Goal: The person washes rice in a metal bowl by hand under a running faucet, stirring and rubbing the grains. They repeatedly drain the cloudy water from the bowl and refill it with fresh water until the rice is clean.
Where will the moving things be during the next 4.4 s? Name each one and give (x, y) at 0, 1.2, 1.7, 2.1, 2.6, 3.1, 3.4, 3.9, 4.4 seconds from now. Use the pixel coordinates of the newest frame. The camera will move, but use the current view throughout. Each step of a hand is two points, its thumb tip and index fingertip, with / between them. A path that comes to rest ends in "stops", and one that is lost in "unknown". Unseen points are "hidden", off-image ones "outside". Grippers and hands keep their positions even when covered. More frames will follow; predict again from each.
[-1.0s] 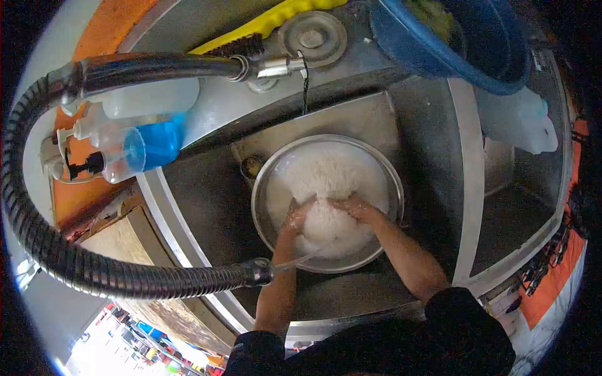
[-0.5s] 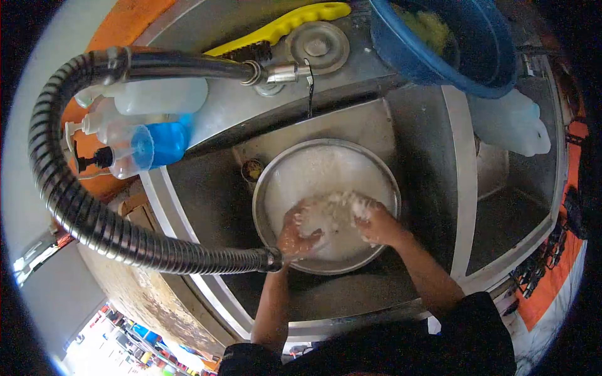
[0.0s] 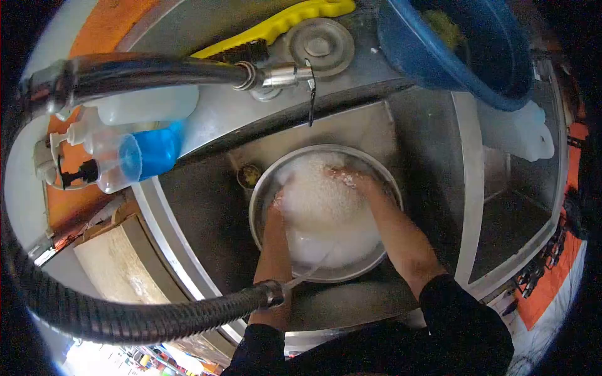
white rice: (320, 199) (331, 215) (329, 228) (328, 218) (329, 221) (329, 233) (325, 214) (318, 200) (318, 225)
left hand: (298, 181)/(298, 180) (330, 211)/(322, 196) (318, 215)/(322, 208) (303, 236)/(299, 221) (307, 219)/(317, 213) (320, 235)/(315, 225) (302, 220)/(287, 212) (284, 193)/(293, 192) (303, 228)/(305, 218)
right hand: (325, 178)/(334, 175) (355, 221)/(366, 205) (329, 203)/(328, 207) (345, 224)/(345, 209) (341, 217)/(339, 209) (341, 238)/(337, 218) (356, 209)/(366, 187) (327, 195)/(335, 182) (312, 245)/(324, 219)

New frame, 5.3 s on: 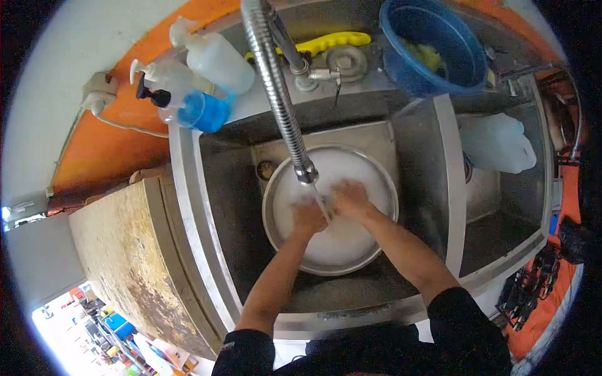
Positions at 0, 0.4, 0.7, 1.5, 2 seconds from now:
left hand: (326, 213)/(316, 203) (329, 223)/(328, 220) (318, 196)/(314, 186) (333, 216)/(335, 211) (315, 191)/(331, 190)
right hand: (337, 211)/(337, 197) (352, 206)/(352, 202) (340, 181)/(338, 177) (340, 204)/(334, 196) (339, 186)/(332, 186)

